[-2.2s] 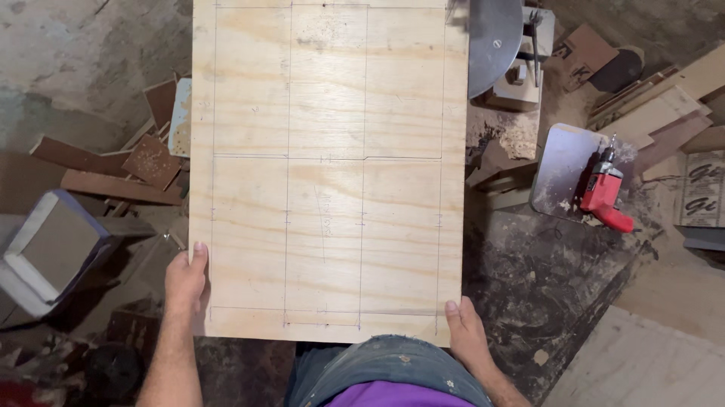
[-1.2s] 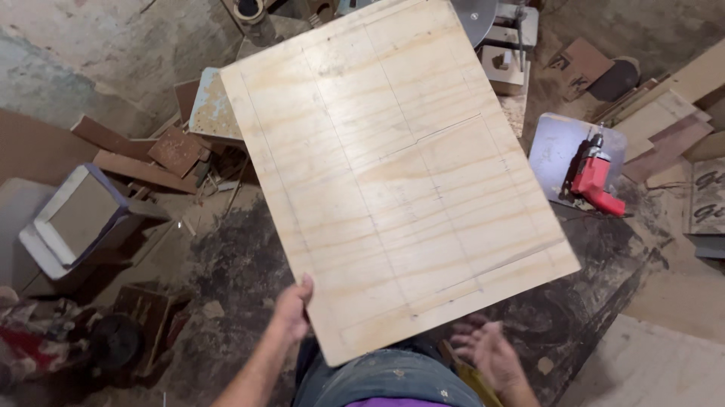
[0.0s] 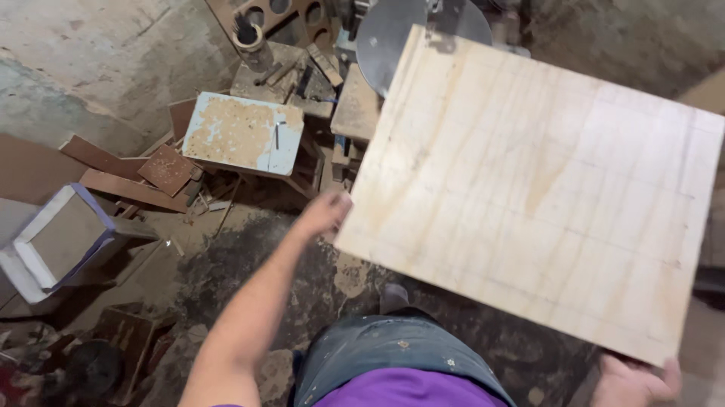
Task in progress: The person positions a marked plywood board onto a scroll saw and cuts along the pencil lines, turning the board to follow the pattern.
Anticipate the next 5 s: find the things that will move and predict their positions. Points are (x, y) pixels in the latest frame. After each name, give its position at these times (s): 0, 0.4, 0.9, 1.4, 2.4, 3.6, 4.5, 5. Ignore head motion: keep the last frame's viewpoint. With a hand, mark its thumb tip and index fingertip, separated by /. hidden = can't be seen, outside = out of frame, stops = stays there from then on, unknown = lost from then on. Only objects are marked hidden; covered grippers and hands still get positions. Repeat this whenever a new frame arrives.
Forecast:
pencil-marked plywood board: (542, 188) (553, 166) (545, 154) (548, 156) (549, 154) (556, 148) (554, 149) (550, 146)
left hand: (348, 196)/(346, 200) (382, 221)/(395, 222) (391, 215)/(398, 220) (394, 213)/(397, 222) (402, 216)/(405, 223) (406, 208)/(408, 215) stops
right hand: (653, 345)/(656, 321) (651, 303)/(631, 283) (628, 271)/(617, 261) (629, 271)/(617, 262) (635, 259)/(626, 258) (639, 260)/(633, 257) (644, 251)/(629, 252) (642, 251)/(627, 248)

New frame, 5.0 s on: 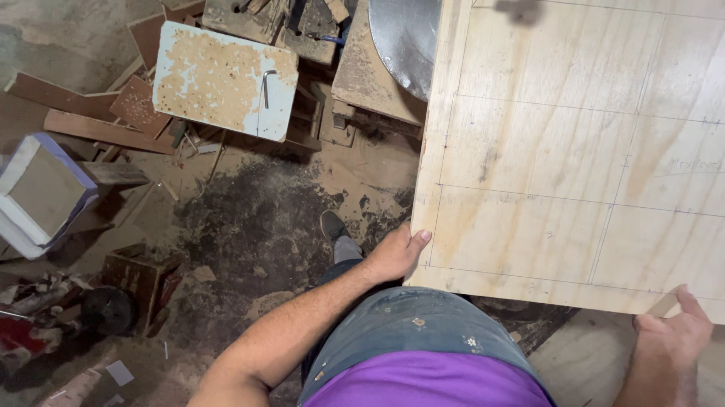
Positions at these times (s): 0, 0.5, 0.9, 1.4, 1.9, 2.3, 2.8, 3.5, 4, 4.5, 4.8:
pencil-marked plywood board: (626, 158) (629, 156) (630, 153) (632, 148) (637, 144) (640, 138) (640, 134) (645, 130) (646, 125) (650, 122) (650, 120)
left hand: (427, 232)/(427, 229) (430, 230)/(431, 222) (431, 228)/(433, 225) (428, 221)/(431, 219) (430, 214)/(431, 210) (432, 212)/(433, 212) (432, 209)/(431, 211) (433, 204)/(432, 207) (431, 198)/(427, 203) (432, 193)/(429, 199) (434, 192)/(426, 203)
right hand: (684, 287)/(667, 274) (689, 282)/(675, 273) (689, 282)/(677, 274) (687, 280)/(679, 275) (691, 279)/(681, 273) (698, 273)/(687, 267) (697, 272)/(688, 268) (703, 269)/(692, 267) (705, 267)/(695, 265) (709, 265)/(699, 262) (710, 262)/(700, 258)

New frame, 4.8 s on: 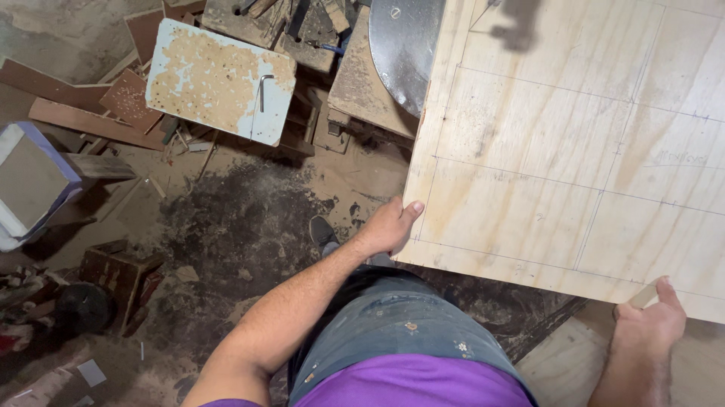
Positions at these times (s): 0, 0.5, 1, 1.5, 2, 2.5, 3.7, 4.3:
pencil-marked plywood board: (618, 146) (630, 139) (634, 134) (641, 132) (645, 131) (649, 128) (662, 93) (661, 5)
left hand: (420, 202)/(411, 212) (425, 197)/(416, 201) (426, 193)/(420, 199) (429, 193)/(421, 200) (432, 192)/(423, 200) (435, 191)/(427, 197) (447, 194)/(445, 199) (478, 188)/(474, 196)
right hand: (665, 278)/(656, 274) (678, 276)/(667, 269) (682, 274)/(672, 266) (687, 273)/(677, 264) (696, 272)/(685, 265) (703, 268)/(694, 260) outside outside

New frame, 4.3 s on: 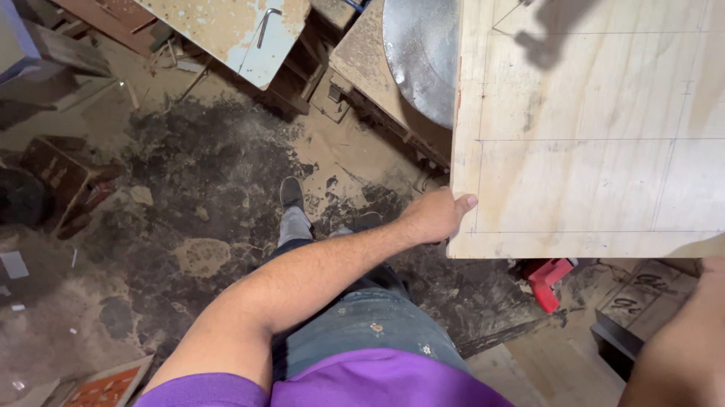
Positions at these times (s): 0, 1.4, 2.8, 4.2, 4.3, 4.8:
pencil-marked plywood board: (687, 85) (700, 62) (600, 199) (602, 192) stops
left hand: (472, 198)/(463, 204) (479, 196)/(466, 202) (397, 196)/(386, 204) (400, 196)/(391, 200) stops
right hand: outside/(717, 206) outside (595, 335)/(585, 333) (601, 326)/(596, 323) (598, 329)/(588, 328) (598, 327)/(590, 327)

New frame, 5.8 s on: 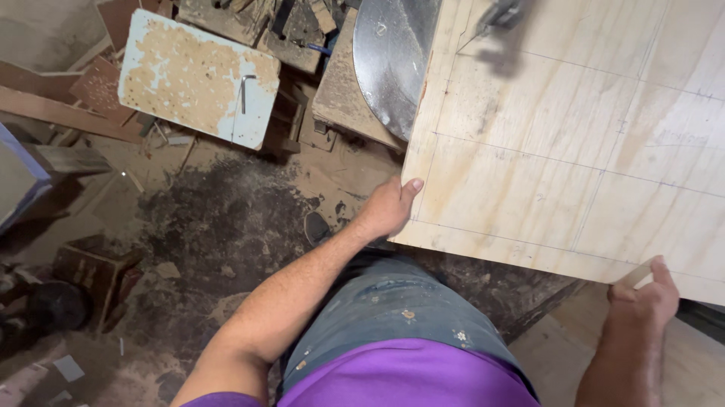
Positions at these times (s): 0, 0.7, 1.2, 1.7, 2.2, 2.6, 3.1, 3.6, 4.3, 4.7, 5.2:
pencil-marked plywood board: (623, 123) (632, 125) (631, 124) (633, 122) (641, 116) (637, 112) (637, 134) (636, 132) (594, 177) (555, 214) (482, 199)
left hand: (418, 180)/(409, 190) (424, 178)/(411, 190) (422, 176)/(410, 190) (426, 173)/(413, 186) (424, 164)/(412, 175) (420, 162)/(411, 174) (415, 182)/(405, 189) (414, 192)/(406, 198) (376, 186)/(367, 196) (337, 160)/(324, 174) (273, 176)/(226, 141)
right hand: (661, 259)/(652, 254) (661, 262)/(653, 255) (664, 260)/(657, 255) (667, 258)/(656, 250) (672, 256)/(661, 243) (676, 253)/(663, 235) (713, 301)/(685, 261) outside (702, 379)/(664, 334) (571, 383)/(553, 356) (456, 381)/(455, 354)

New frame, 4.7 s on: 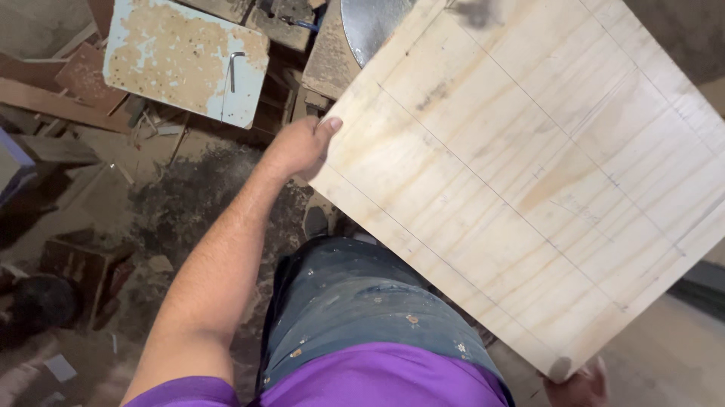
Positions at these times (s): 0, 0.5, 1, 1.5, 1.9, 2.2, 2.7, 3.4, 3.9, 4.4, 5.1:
pencil-marked plywood board: (555, 165) (480, 173) (433, 134) (369, 134) (375, 144) (370, 148) stops
left hand: (335, 121)/(323, 143) (272, 137)/(224, 102) (348, 320)/(359, 312) (200, 254)/(227, 259) (196, 252)/(216, 259) (194, 252)/(213, 258) (193, 261)/(206, 268) (200, 261)/(212, 267) (204, 266)/(213, 272) stops
right hand: (589, 348)/(567, 326) (470, 360)/(467, 335) (382, 350)/(369, 333) (473, 314)/(460, 310) (474, 303)/(456, 299) (467, 306)/(453, 302) (472, 302)/(457, 301) (477, 300)/(463, 298) stops

